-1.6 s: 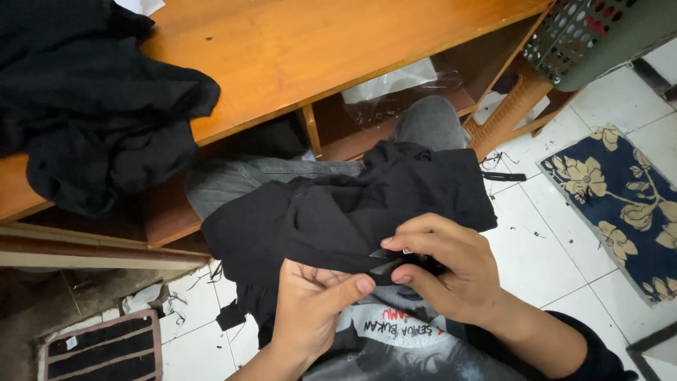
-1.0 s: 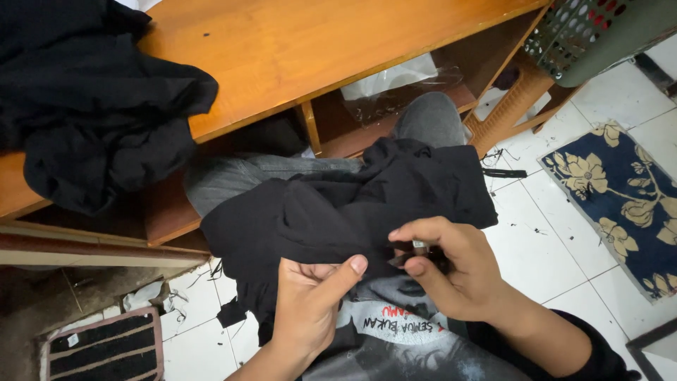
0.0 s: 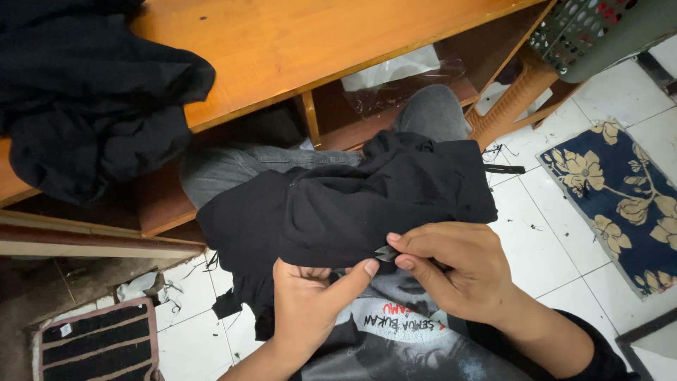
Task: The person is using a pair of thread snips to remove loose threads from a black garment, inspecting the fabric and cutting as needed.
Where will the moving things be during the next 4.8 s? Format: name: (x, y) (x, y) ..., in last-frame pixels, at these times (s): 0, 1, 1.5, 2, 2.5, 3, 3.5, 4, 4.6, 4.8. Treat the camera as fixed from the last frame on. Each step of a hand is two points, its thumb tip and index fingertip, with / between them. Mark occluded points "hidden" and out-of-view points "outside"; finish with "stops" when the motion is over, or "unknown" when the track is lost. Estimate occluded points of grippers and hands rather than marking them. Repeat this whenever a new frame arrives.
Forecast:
left hand: (375, 262)/(366, 250) (375, 264)/(352, 277) (379, 262)/(363, 274) (379, 261)/(368, 264) (378, 259)/(364, 273) (375, 258)/(358, 244) (377, 259)/(363, 263) (376, 258)/(362, 272) stops

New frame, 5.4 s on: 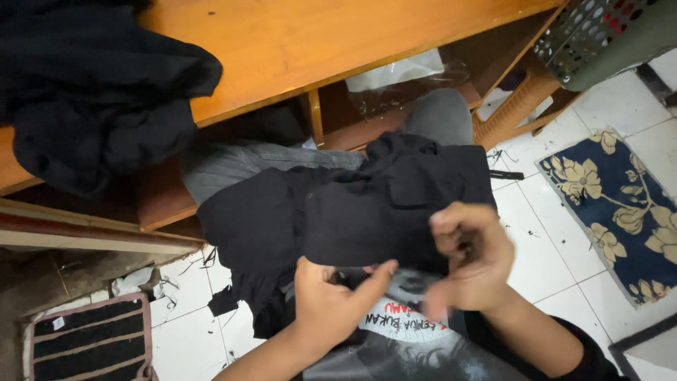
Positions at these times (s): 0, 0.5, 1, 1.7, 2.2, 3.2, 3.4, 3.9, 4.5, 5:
black garment: (347, 215) (352, 212) (361, 208) (361, 208) (361, 210) (359, 208) (357, 208) (345, 203) (352, 208) (349, 217)
thread snips: (463, 250) (453, 290) (417, 256) (390, 250) (390, 252) (430, 257) (436, 275) (541, 290) (564, 252) (554, 246)
left hand: (390, 260)/(374, 279) (337, 230)/(352, 223) (382, 260)/(374, 252) (385, 263)/(372, 271) (383, 262)/(367, 278) (395, 263)/(373, 254) (353, 236)/(360, 221) (238, 177)/(237, 146) (229, 200)/(282, 172) (273, 265)/(286, 287)
right hand: (433, 314)/(443, 223) (442, 258)/(431, 255) (423, 265)/(421, 244) (399, 261)/(405, 252) (398, 263)/(404, 253) (391, 266)/(407, 224) (433, 251)/(412, 239) (515, 260)/(510, 249) (547, 235)/(546, 221) (552, 233)/(529, 219)

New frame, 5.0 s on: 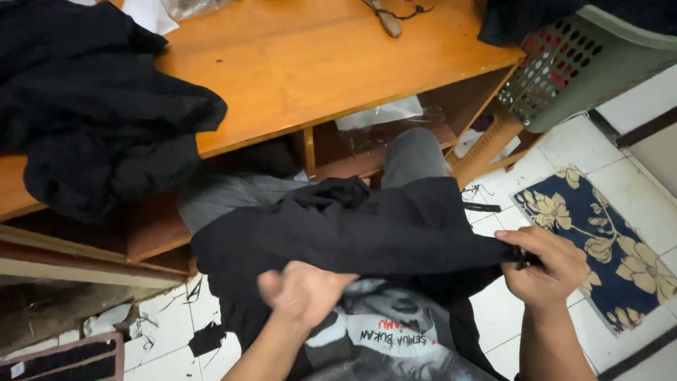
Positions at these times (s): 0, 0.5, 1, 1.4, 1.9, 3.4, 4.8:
black garment: (344, 235) (346, 229) (345, 216) stops
thread snips: (523, 258) (529, 247) (508, 276) (518, 269) (509, 265) (411, 258) (407, 258)
left hand: (274, 279)/(285, 302) (270, 215)/(359, 223) (384, 252)/(388, 258) (362, 217)/(402, 241) (395, 266)/(395, 263) (394, 265)/(345, 291) (398, 265)/(400, 263)
right hand: (520, 248)/(499, 235) (516, 238)/(505, 225) (505, 260)/(480, 249) (499, 256)/(496, 242) (483, 266)/(478, 245) (419, 260)/(410, 244) (414, 260)/(406, 247)

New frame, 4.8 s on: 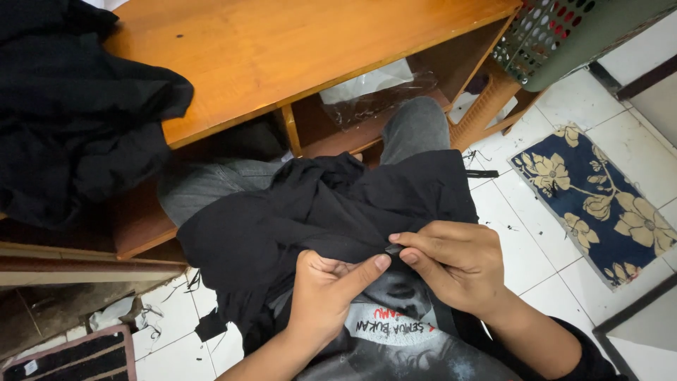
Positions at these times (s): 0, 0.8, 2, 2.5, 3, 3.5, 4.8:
black garment: (326, 214) (323, 215) (321, 215) (326, 212) (336, 212) (349, 208) (337, 207)
left hand: (386, 258)/(389, 255) (387, 257)/(340, 294) (353, 233)/(388, 239) (386, 258)/(378, 266) (386, 260)/(335, 288) (387, 260)/(353, 292) (378, 253)/(355, 271)
right hand: (403, 252)/(394, 237) (400, 248)/(391, 236) (405, 243)/(400, 235) (414, 251)/(406, 239) (411, 252)/(403, 238) (418, 250)/(408, 238) (399, 253)/(407, 237)

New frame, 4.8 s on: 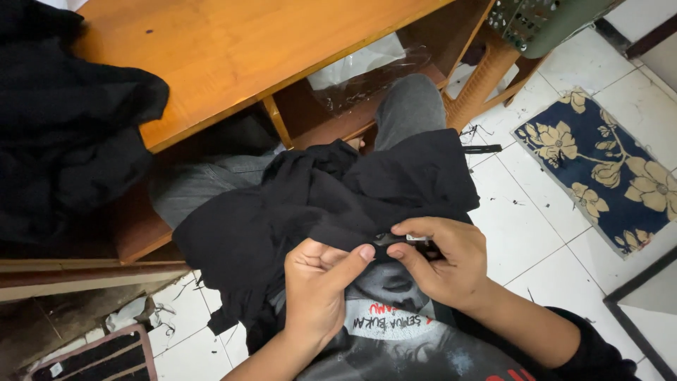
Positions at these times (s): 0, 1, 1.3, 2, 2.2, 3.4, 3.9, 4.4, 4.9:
thread snips: (398, 239) (385, 241) stops
left hand: (369, 249)/(346, 270) (369, 251)/(321, 282) (373, 251)/(316, 280) (377, 254)/(319, 286) (376, 253)/(319, 288) (371, 253)/(330, 293) stops
right hand: (390, 248)/(398, 230) (389, 248)/(402, 250) stops

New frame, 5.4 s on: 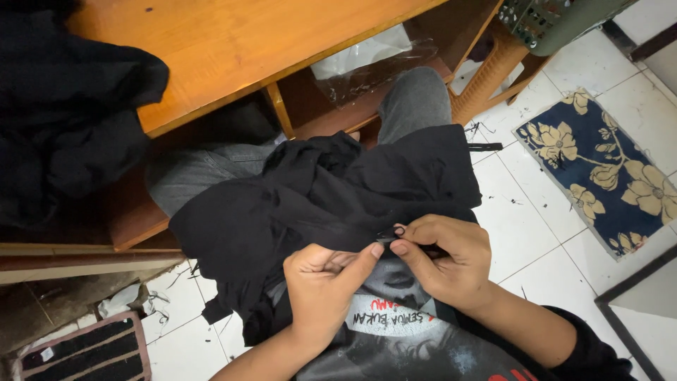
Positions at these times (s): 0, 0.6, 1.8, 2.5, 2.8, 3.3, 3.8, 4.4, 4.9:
left hand: (378, 248)/(336, 285) (380, 247)/(349, 283) (379, 248)/(325, 284) (370, 244)/(332, 282) (370, 244)/(322, 280) (367, 242)/(322, 279) (363, 238)/(320, 275) (372, 242)/(343, 279) (373, 245)/(345, 281)

